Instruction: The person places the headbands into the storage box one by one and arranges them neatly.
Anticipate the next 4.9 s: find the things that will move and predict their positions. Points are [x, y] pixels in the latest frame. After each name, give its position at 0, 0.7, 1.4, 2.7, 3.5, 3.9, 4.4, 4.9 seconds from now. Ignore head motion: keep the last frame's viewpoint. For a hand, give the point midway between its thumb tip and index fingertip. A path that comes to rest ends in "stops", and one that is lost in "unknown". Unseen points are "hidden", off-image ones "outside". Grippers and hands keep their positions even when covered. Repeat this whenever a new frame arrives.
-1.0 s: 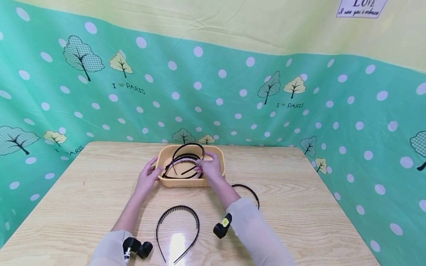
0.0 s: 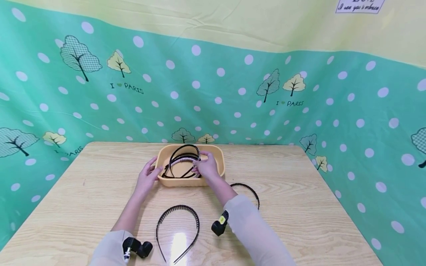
right hand: [194, 157] [193, 162] [192, 168] [197, 164] [211, 164] [219, 164] [227, 166] [231, 174]

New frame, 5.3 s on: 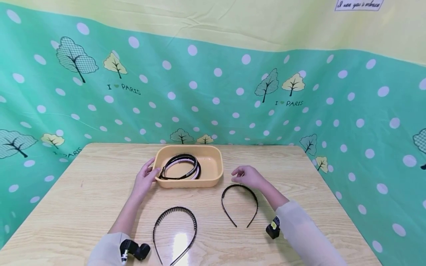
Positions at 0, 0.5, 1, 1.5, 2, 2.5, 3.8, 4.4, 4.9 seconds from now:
black toothed headband: [240, 204] [240, 204] [240, 204] [240, 204] [240, 203] [240, 203] [241, 196] [242, 191] [240, 185]
right hand: [230, 179] [231, 183] [231, 187] [231, 188] [231, 188] [232, 186] [241, 179] [244, 174] [245, 170]

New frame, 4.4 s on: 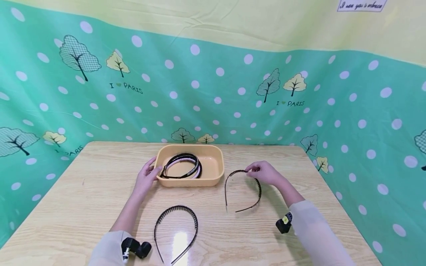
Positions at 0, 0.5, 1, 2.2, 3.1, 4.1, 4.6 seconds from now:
black toothed headband: [243, 191] [241, 185] [240, 180] [235, 170] [228, 163] [217, 160] [214, 159]
right hand: [245, 174] [246, 170] [247, 166] [245, 159] [239, 153] [229, 150] [225, 149]

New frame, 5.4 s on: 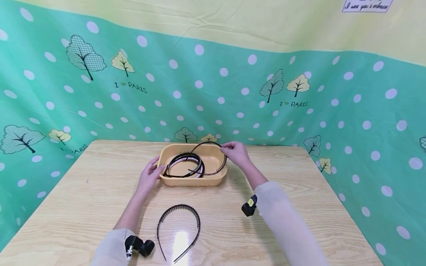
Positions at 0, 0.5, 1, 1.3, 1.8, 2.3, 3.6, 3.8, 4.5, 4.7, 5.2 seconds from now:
black toothed headband: [208, 159] [203, 160] [198, 159] [195, 160] [190, 161] [186, 161] [184, 165] stops
right hand: [219, 149] [214, 150] [209, 149] [206, 150] [202, 152] [199, 152] [196, 155] stops

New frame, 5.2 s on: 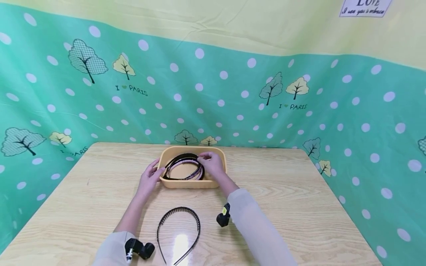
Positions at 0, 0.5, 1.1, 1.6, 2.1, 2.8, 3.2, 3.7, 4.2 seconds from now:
right hand: [196, 158] [198, 157] [201, 157] [202, 158] [202, 161] [200, 164] [194, 170] [187, 181] [183, 191]

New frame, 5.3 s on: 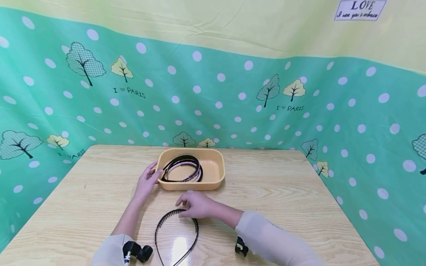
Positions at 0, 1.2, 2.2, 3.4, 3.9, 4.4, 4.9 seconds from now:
black toothed headband: [177, 235] [176, 236] [178, 236] [183, 233] [185, 230] [187, 226] [188, 222]
right hand: [174, 214] [171, 216] [173, 216] [180, 211] [182, 207] [185, 203] [186, 199]

